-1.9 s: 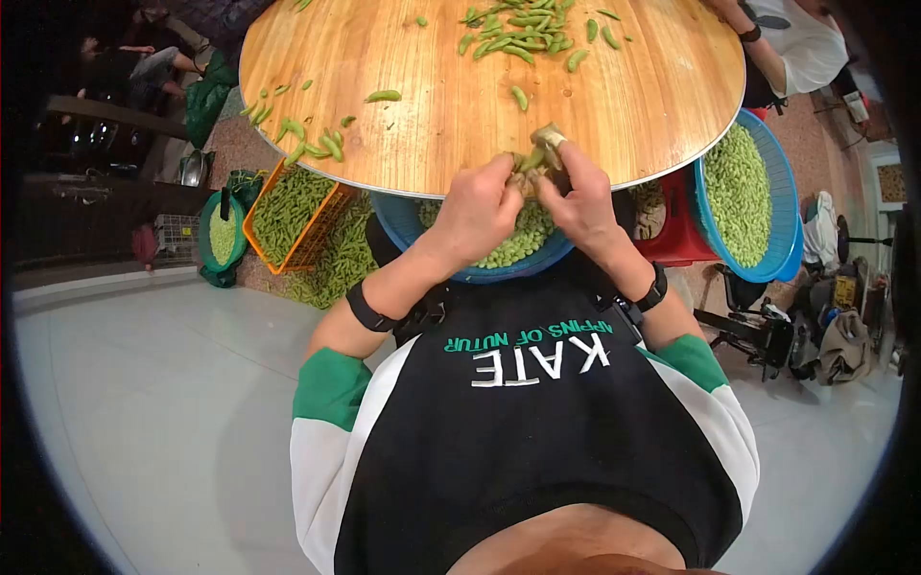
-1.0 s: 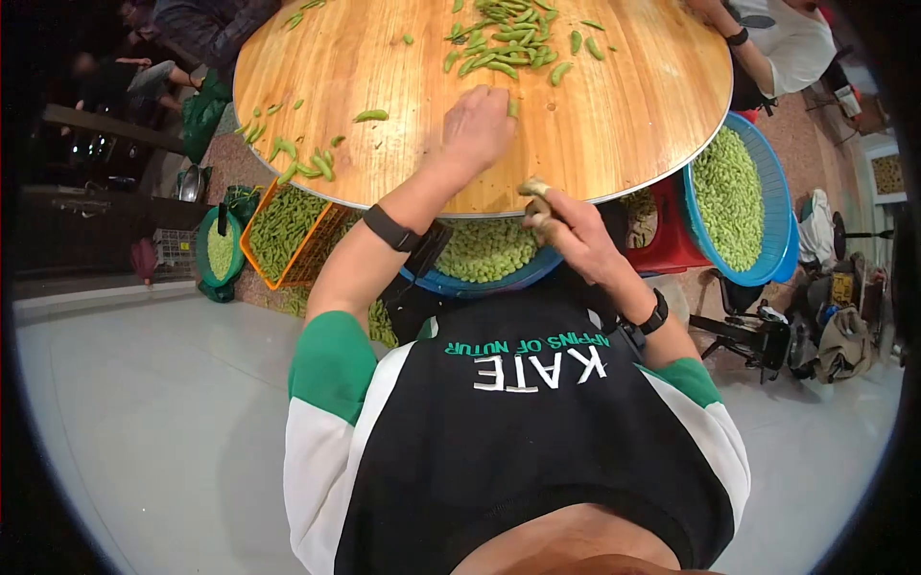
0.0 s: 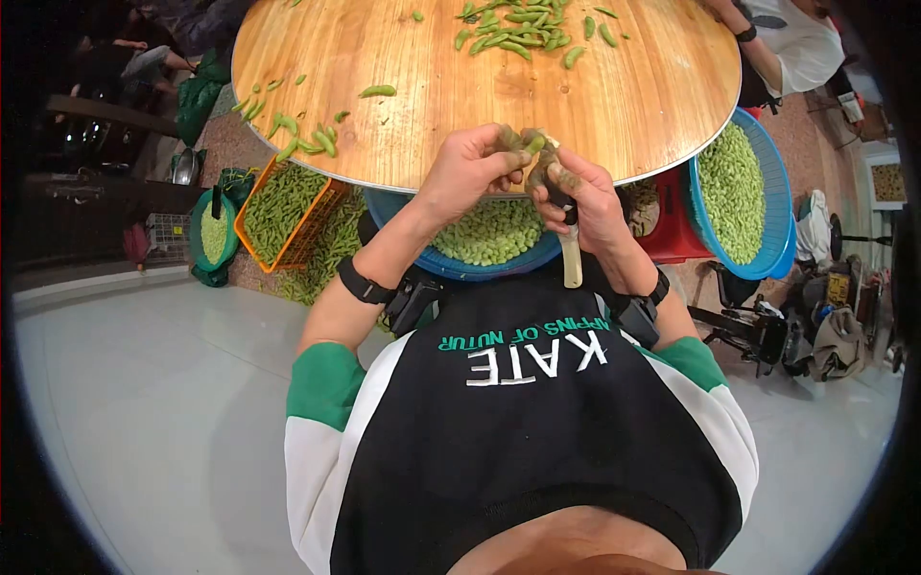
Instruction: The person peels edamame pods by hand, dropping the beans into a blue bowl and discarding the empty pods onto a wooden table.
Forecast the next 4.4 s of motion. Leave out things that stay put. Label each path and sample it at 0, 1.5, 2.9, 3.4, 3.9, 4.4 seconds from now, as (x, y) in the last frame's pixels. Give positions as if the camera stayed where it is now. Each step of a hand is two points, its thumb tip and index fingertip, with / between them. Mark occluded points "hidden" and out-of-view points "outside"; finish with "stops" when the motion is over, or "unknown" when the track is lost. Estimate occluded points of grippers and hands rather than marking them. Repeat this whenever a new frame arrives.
small knife with cream handle: (568, 237) (554, 187) (561, 234) stops
green edamame pod: (532, 145) (524, 203) hidden hidden hidden hidden
green edamame pod: (460, 39) (460, 39) (515, 145) (526, 164) (528, 152) (526, 162)
left hand: (523, 157)/(526, 161) (508, 208)/(499, 210) (506, 153)/(507, 156) (512, 159)/(516, 161) (519, 159)/(526, 157) (515, 160)/(520, 163)
right hand: (557, 168)/(530, 148) (538, 185)/(541, 170) (542, 163)/(515, 152) (545, 174)/(519, 159) (545, 177)/(521, 157) (543, 183)/(522, 167)

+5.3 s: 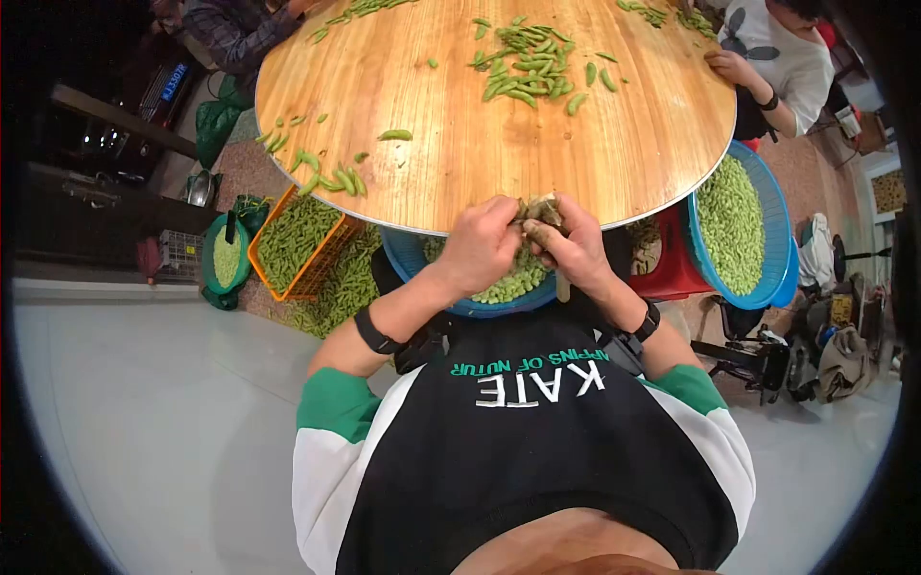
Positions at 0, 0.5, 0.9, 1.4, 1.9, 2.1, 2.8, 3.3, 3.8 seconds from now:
small knife with cream handle: (560, 266) (551, 263) (585, 265) (573, 269) (571, 273) (576, 276) (571, 286) (558, 276) (578, 281)
green edamame pod: hidden hidden (526, 100) (550, 176) (543, 183) (542, 187) (542, 188) (531, 186) (540, 204)
left hand: (516, 222)/(516, 217) (489, 106)/(496, 101) (521, 103)/(524, 94) (534, 179)/(534, 189) (524, 180)/(529, 185) (523, 188)/(537, 190) (529, 197)/(530, 197) (524, 187)/(534, 192) (524, 218)/(539, 214)
right hand: (532, 226)/(534, 221) (524, 273)/(533, 256) (571, 211)/(553, 189) (567, 197)/(548, 195) (558, 201)/(537, 193) (563, 199)/(540, 187) (558, 204)/(533, 188) (537, 210)/(526, 209) (554, 213)/(537, 209)

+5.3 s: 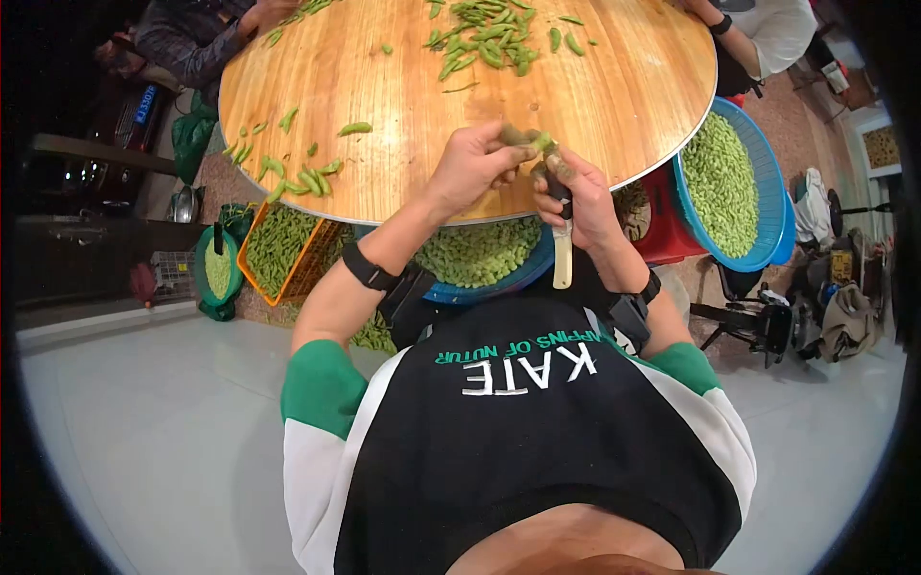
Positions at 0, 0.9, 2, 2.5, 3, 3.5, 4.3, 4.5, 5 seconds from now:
small knife with cream handle: (563, 236) (546, 259) (543, 231) (515, 197) (518, 205) (534, 267) (534, 257) (536, 250) (533, 199)
green edamame pod: (540, 142) (496, 173) (488, 168) (488, 189) (482, 203) (479, 197) (484, 200) (485, 196) (456, 206)
left hand: (526, 150)/(528, 150) (480, 173)/(493, 168) (479, 174)/(492, 181) (482, 209)/(481, 197) (471, 211)/(478, 205) (470, 205)/(482, 200) (467, 202)/(478, 199) (476, 200)/(483, 204) (447, 212)/(454, 196)
right hand: (556, 160)/(538, 152) (521, 180)/(500, 173) (505, 186)/(500, 161) (500, 195)/(497, 161) (497, 204)/(493, 186) (500, 205)/(475, 187) (500, 211)/(476, 190) (502, 197)/(489, 184) (509, 202)/(509, 191)

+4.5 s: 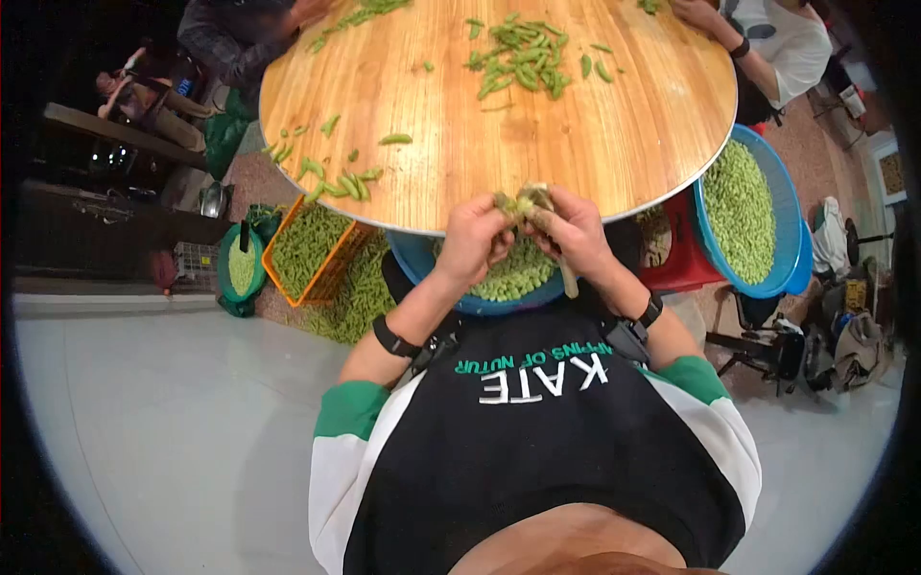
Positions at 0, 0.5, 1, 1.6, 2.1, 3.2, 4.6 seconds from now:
small knife with cream handle: (563, 263) (562, 215) (583, 231) (579, 234) (578, 231) (558, 262) (557, 273)
green edamame pod: (518, 208) (492, 215) hidden hidden hidden hidden hidden
green edamame pod: hidden hidden hidden hidden (549, 103) (525, 176) (509, 188)
left hand: (509, 212)/(515, 216) (483, 221)/(489, 207) (336, 186)/(342, 182) (514, 85)/(521, 82) (537, 117)/(534, 111) (513, 186)/(515, 188) (492, 206)/(484, 207)
right hand: (533, 211)/(522, 199) (540, 216)/(540, 206) (556, 186)/(547, 180) (559, 182)/(549, 174) (575, 168)/(562, 146) (544, 192)/(527, 191) (526, 194)/(505, 186)

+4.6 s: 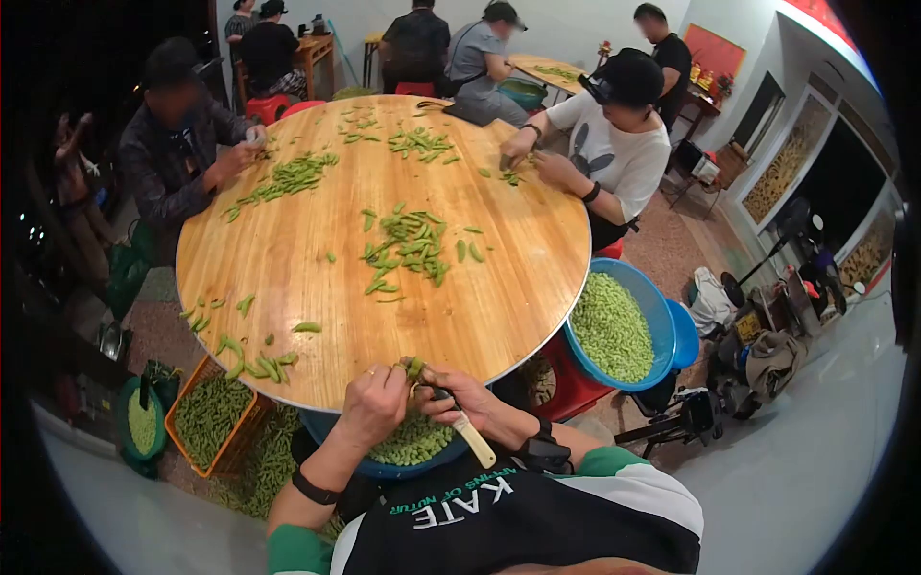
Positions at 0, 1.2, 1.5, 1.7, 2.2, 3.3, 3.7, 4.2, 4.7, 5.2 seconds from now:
small knife with cream handle: (465, 428) (431, 381) (422, 407) (429, 406) (422, 389) (470, 404) (455, 416) (458, 427) stops
green edamame pod: (414, 369) (412, 396) (402, 408) (411, 422) (405, 416) hidden hidden hidden hidden hidden
green edamame pod: hidden hidden hidden hidden hidden (373, 298) (406, 348) (404, 371) (411, 379) (412, 388)
left hand: (403, 385)/(397, 387) (409, 420)/(405, 414) (401, 425)/(401, 404) (407, 440)/(410, 418) (411, 419)/(403, 403) (374, 306)/(373, 305) (401, 354)/(404, 356) (406, 381)/(403, 369) (407, 384)/(406, 383) (401, 385)/(409, 383)
right hand: (428, 372)/(410, 368) (421, 387)/(416, 377) (408, 410)/(403, 401) (417, 410)/(417, 400) (404, 394)/(405, 387) (450, 361)/(433, 348) (428, 368)/(410, 358) (430, 383)/(411, 374) (428, 391)/(408, 382) (431, 394)/(413, 391)

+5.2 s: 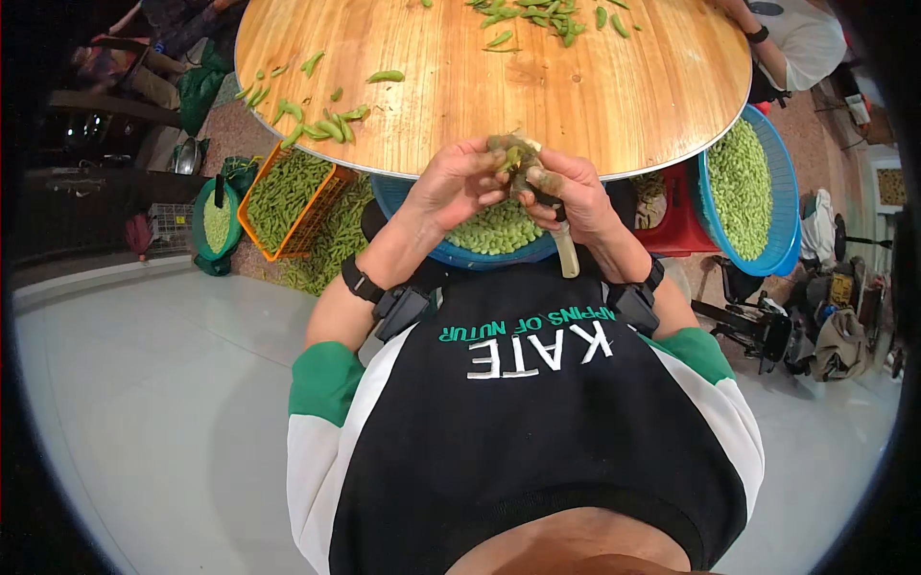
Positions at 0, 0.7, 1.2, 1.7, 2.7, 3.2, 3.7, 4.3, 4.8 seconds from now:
small knife with cream handle: (561, 231) (560, 241) (549, 186) (568, 168) (587, 167) (587, 187) (572, 194) (574, 212) (584, 216)
green edamame pod: (512, 158) (508, 149) (521, 176) (359, 114) hidden hidden hidden hidden hidden
green edamame pod: (501, 39) (501, 39) (501, 39) (501, 39) (501, 39) (507, 38) (550, 102) (549, 122) (542, 146)
left hand: (498, 150)/(509, 150) (500, 155)/(502, 157) (509, 195)/(504, 190) (350, 125)/(356, 105) (522, 152)/(528, 143) (497, 38)/(494, 33) (534, 106)/(539, 100) (536, 127)/(536, 127) (531, 135)/(531, 141)
right hand: (537, 171)/(513, 161) (531, 162)/(512, 159) (529, 179)/(535, 155) (554, 171)/(554, 157) (565, 169)/(571, 156) (575, 119)/(557, 104) (563, 119)/(543, 108) (564, 144)/(541, 130) (556, 159)/(534, 142)

